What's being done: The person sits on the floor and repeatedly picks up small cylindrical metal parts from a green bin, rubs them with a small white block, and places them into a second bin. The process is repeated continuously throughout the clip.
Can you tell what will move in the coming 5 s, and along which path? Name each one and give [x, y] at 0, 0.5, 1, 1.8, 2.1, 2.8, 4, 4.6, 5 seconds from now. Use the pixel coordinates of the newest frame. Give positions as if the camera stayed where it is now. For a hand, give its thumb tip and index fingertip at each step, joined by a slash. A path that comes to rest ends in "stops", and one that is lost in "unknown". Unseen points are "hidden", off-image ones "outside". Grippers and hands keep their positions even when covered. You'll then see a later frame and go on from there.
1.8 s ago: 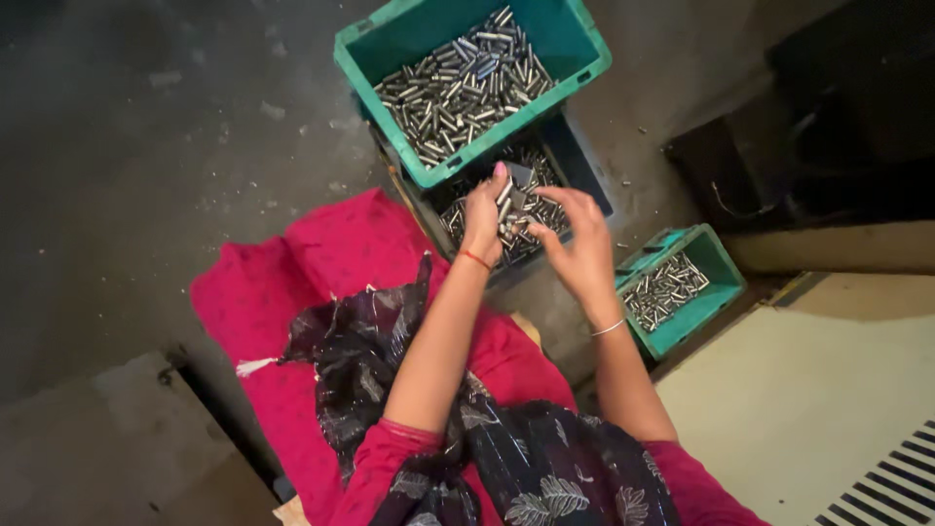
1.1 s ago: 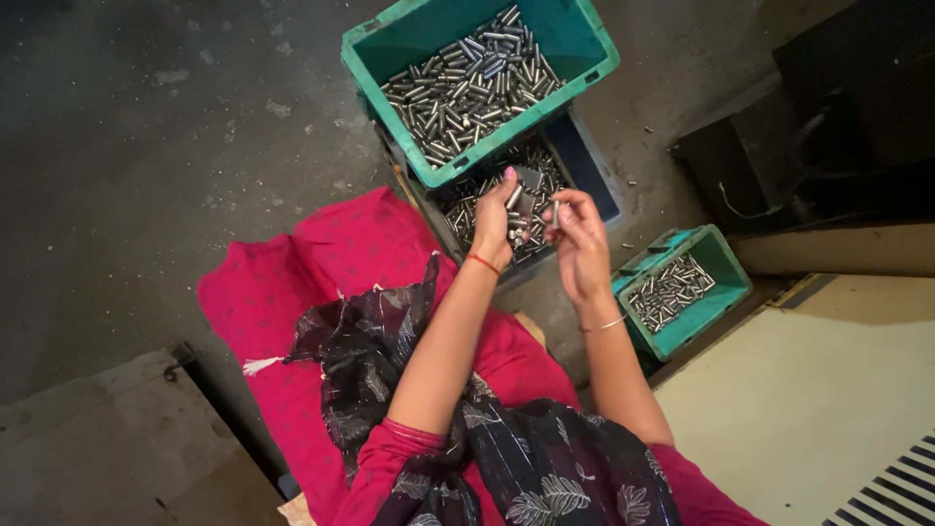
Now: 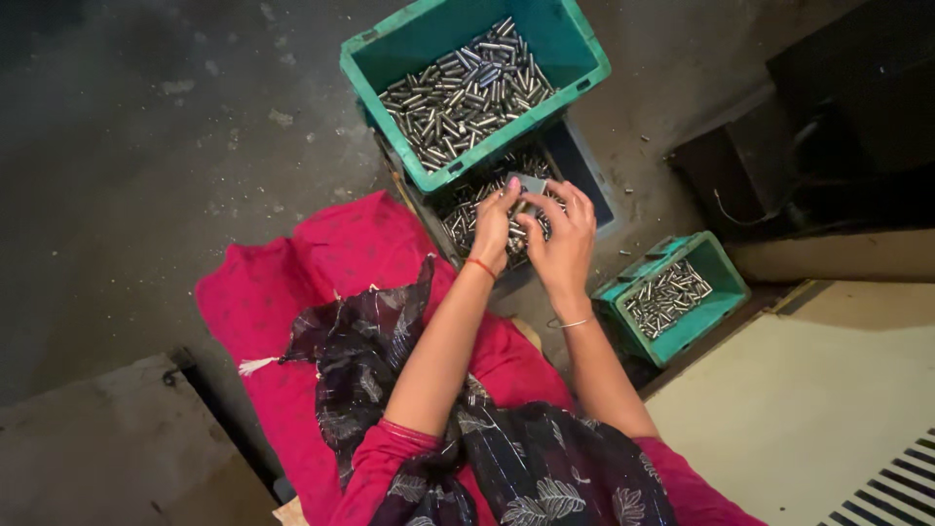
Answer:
slotted metal gauge block: [530, 187] [533, 194] [535, 194] [513, 176] [518, 182] [530, 195] [529, 196] [492, 173] [498, 174]
handful of steel pins: [517, 229] [515, 227] [516, 231] [503, 220] [508, 226] [511, 231] [511, 226] [495, 210] [497, 208]
small steel pin: hidden hidden hidden hidden [560, 205] [542, 198] [539, 201] hidden hidden
left hand: [514, 177]/[527, 188] [517, 172]/[521, 196] [522, 176]/[525, 197] [496, 172]/[505, 193] [500, 170]/[510, 194] [519, 175]/[520, 199] [518, 173]/[530, 196] [472, 169]/[495, 181] [482, 164]/[497, 183]
right hand: [521, 215]/[527, 195] [556, 209]/[555, 196] [553, 205]/[539, 199] [513, 236]/[514, 215] [566, 201]/[556, 191] [541, 208]/[539, 199] [541, 206]/[540, 197] [506, 230]/[514, 212] [502, 235]/[509, 219]

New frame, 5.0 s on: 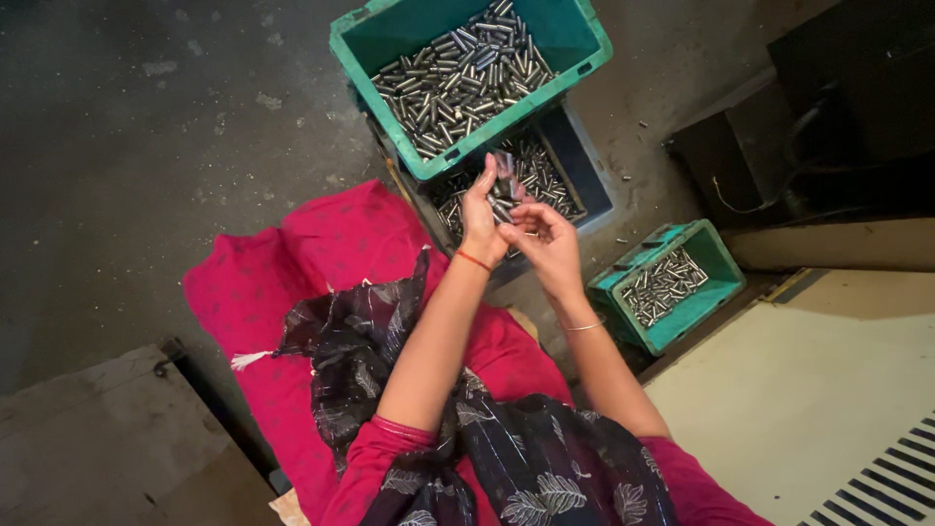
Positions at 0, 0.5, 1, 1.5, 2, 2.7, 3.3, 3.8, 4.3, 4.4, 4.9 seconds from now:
slotted metal gauge block: [503, 168] [521, 184] [502, 164] [510, 174] [526, 185] [520, 177] [522, 187] [505, 174] [508, 179] [512, 180] [522, 183]
left hand: [486, 158]/[502, 177] [503, 165]/[515, 184] [483, 150]/[499, 167] [493, 162]/[504, 173] [512, 169]/[519, 179] [503, 164]/[514, 168] [508, 166]/[517, 189] [488, 161]/[500, 176] [493, 166]/[512, 184] [496, 167]/[511, 180] [505, 168]/[517, 183]
right hand: [506, 231]/[513, 215] [546, 188]/[536, 181] [543, 207]/[542, 194] [540, 207]/[536, 195] [538, 195]/[536, 185] [509, 227]/[517, 217] [543, 196]/[539, 187] [533, 217]/[542, 199] [537, 203]/[539, 192] [550, 199]/[551, 182] [544, 195]/[555, 195]

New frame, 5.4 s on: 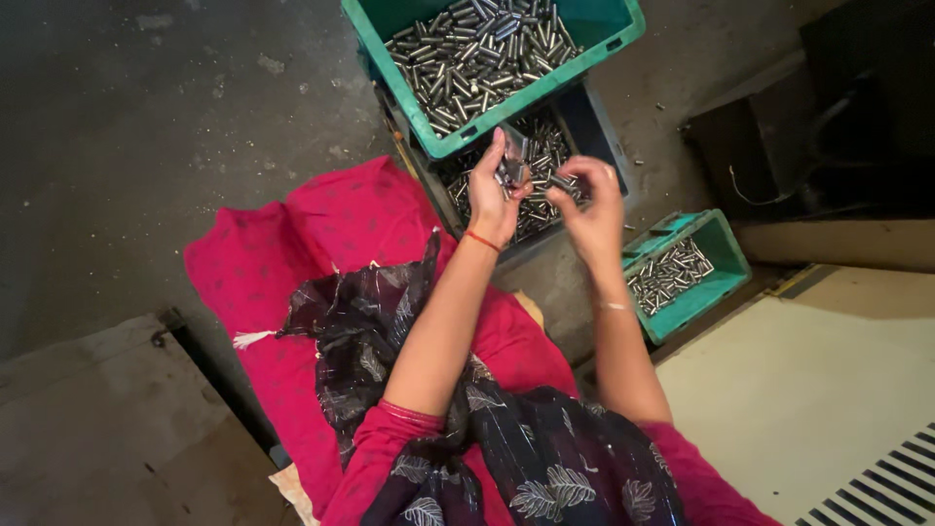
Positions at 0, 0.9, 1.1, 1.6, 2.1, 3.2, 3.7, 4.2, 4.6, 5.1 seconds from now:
slotted metal gauge block: [513, 149] [512, 149] [514, 153] [518, 160] [536, 168] [533, 171] [531, 173] [527, 171] [519, 151] [505, 147]
small steel pin: hidden hidden hidden [554, 177] [547, 170] [571, 187] [545, 183] [552, 197] hidden hidden
left hand: [496, 139]/[507, 142] [493, 134]/[505, 151] [495, 137]/[505, 152] [502, 142]/[511, 163] [522, 147]/[525, 172] [516, 151]/[520, 175] [517, 152]/[519, 178] [516, 146]/[520, 168] [500, 139]/[527, 153] [487, 135]/[505, 150]
right hand: [548, 197]/[562, 181] [468, 200]/[474, 189] [471, 196]/[475, 179] [562, 173]/[554, 161] [543, 184]/[542, 171] [554, 199]/[564, 162] [548, 193]/[550, 176] [554, 200]/[553, 185] [529, 191]/[536, 167] [571, 173]/[576, 164]

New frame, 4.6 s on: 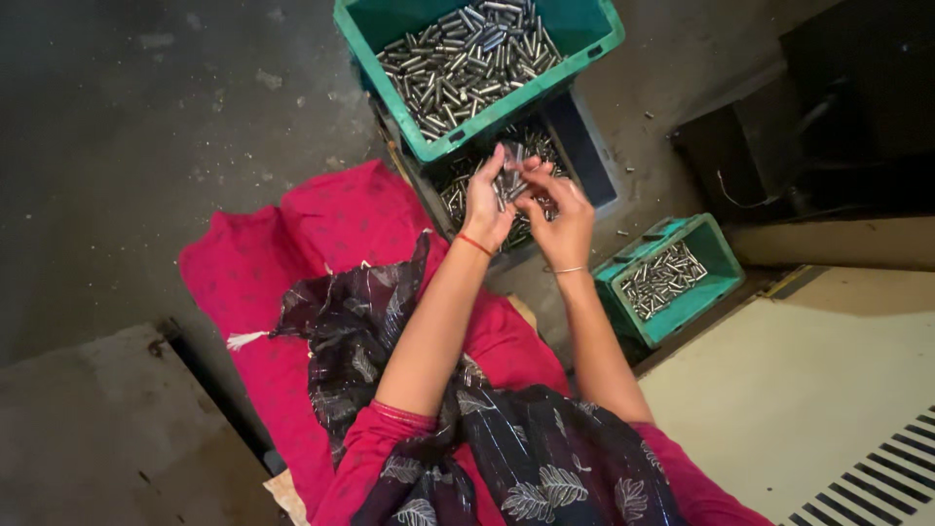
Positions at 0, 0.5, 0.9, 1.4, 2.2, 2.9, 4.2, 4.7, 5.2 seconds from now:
slotted metal gauge block: [511, 161] [498, 157] [524, 168] [533, 178] [532, 173] [507, 170] [518, 177] [510, 178] [519, 177]
left hand: [493, 150]/[520, 163] [481, 146]/[498, 160] [509, 150]/[512, 169] [524, 156]/[532, 172] [518, 149]/[520, 171] [495, 152]/[525, 165] [503, 154]/[525, 162] [497, 147]/[531, 158] [506, 152]/[522, 160]
right hand: [521, 197]/[527, 174] [562, 180]/[567, 172] [548, 182]/[547, 170] [542, 194]/[549, 184] [543, 195]/[564, 199] [511, 206]/[524, 189] [531, 190]/[528, 183] [542, 217]/[548, 198] [541, 203]/[545, 186]

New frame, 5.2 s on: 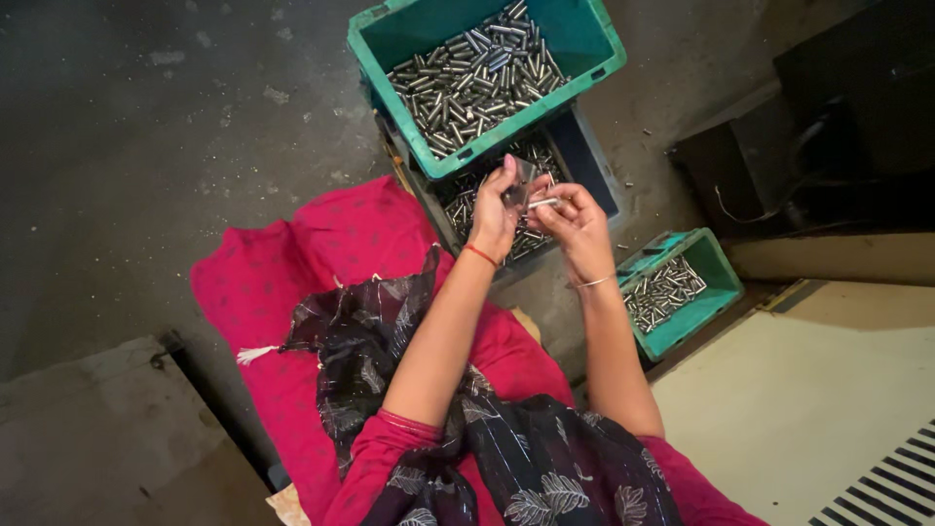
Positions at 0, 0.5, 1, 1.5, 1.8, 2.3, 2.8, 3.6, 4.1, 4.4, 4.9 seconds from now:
slotted metal gauge block: [519, 183] [535, 187] [524, 167] [513, 182] [527, 194] [509, 164] [525, 180] [509, 199] [525, 178] [541, 187] [537, 181]
small steel pin: hidden hidden hidden [521, 211] [538, 199] [569, 203] hidden hidden hidden hidden hidden
left hand: [506, 158]/[521, 166] [526, 166]/[539, 175] [507, 159]/[521, 164] [496, 160]/[518, 174] [520, 167]/[529, 181] [490, 151]/[514, 157] [511, 160]/[534, 170] [495, 169]/[506, 186] [518, 167]/[525, 174] [535, 175]/[541, 185] [534, 168]/[539, 177]
right hand: [541, 207]/[544, 191] [544, 198]/[542, 182] [550, 218]/[560, 198] [528, 225]/[530, 209] [545, 201]/[543, 192] [569, 212]/[571, 200] [539, 213]/[539, 192] [574, 171]/[584, 142] [450, 116]/[469, 45] [458, 106]/[423, 86] [467, 121]/[422, 113]

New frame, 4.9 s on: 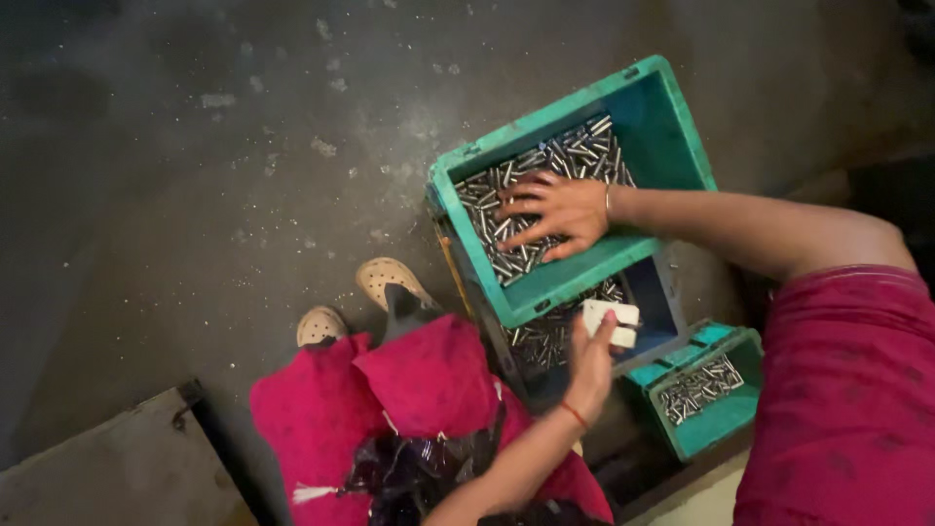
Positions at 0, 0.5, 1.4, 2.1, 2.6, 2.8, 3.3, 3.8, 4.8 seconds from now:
slotted metal gauge block: [611, 323] [631, 344] [615, 331] [546, 300] [573, 299] [586, 317] [589, 312] [569, 310] [585, 346]
handful of steel pins: hidden [510, 211] [589, 241] [597, 310] [560, 343] [561, 378] [567, 368] [548, 334] [557, 362]
left hand: [610, 312]/[612, 316] [624, 330]/[627, 334] [598, 303]/[604, 325] [533, 290]/[559, 293] [546, 291]/[569, 305] [551, 302]/[584, 319] [551, 302]/[577, 299] [538, 294]/[559, 316] [568, 324]/[575, 346]
right hand: [548, 259]/[503, 246] [515, 243]/[500, 225] [564, 220]/[563, 243] [629, 275]/[606, 284] [567, 372]/[558, 361] [543, 391]/[548, 381] [558, 380]/[570, 377] [629, 345]/[621, 336] [603, 353]/[591, 339]

